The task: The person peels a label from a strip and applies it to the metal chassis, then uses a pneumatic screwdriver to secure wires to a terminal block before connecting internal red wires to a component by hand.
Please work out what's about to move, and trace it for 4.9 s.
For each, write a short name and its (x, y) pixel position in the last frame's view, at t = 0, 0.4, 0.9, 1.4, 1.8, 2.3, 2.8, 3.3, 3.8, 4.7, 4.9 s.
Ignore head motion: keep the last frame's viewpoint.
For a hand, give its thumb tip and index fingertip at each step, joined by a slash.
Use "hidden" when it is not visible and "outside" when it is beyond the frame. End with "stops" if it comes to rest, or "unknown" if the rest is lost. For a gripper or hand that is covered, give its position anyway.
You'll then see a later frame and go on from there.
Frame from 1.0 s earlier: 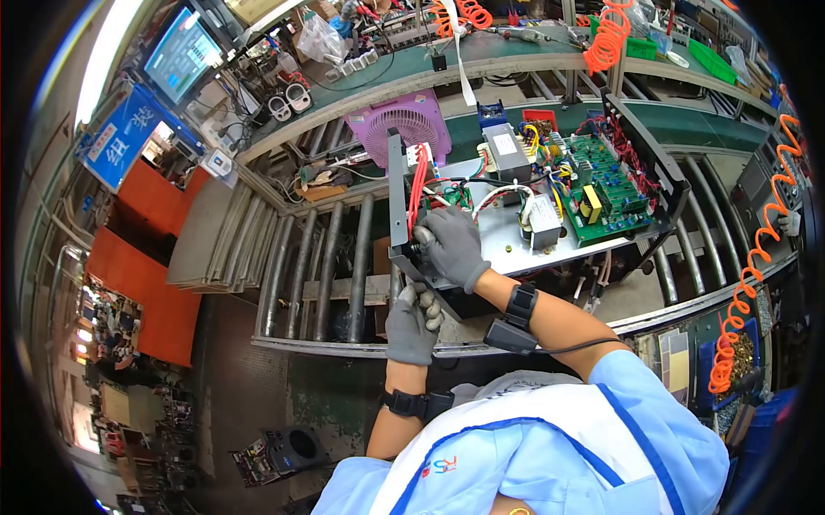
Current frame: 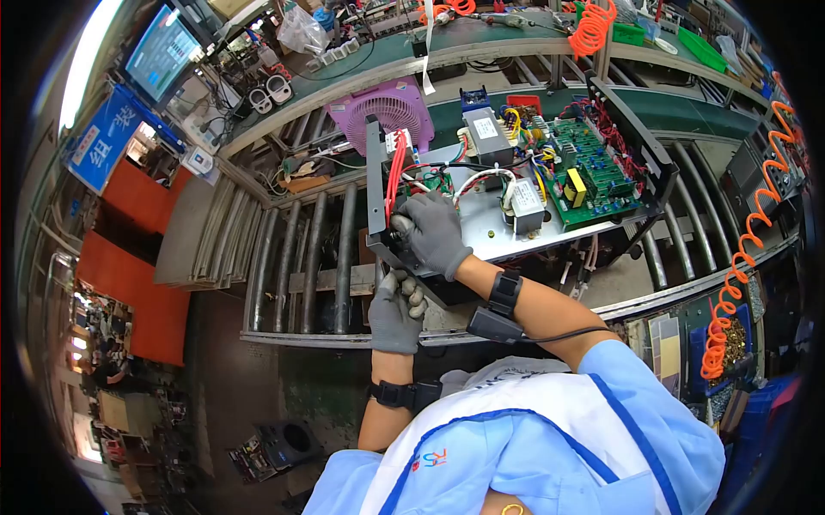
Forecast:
left hand: (389, 273)/(402, 273) (388, 274)/(400, 275) (390, 274)/(400, 273) (390, 273)/(401, 274) (390, 274)/(400, 275) (390, 274)/(400, 274) (403, 280)/(418, 277) (387, 266)/(427, 249) (393, 265)/(433, 261) (350, 213)/(356, 199) (350, 213)/(357, 200)
right hand: (399, 220)/(403, 214) (398, 225)/(403, 216) (397, 221)/(404, 220) (399, 225)/(405, 216) (396, 217)/(403, 217) (399, 218)/(400, 215) (416, 233)/(405, 224) (434, 284)/(425, 273) (428, 284)/(420, 270) (401, 217)/(402, 206) (399, 217)/(399, 208)

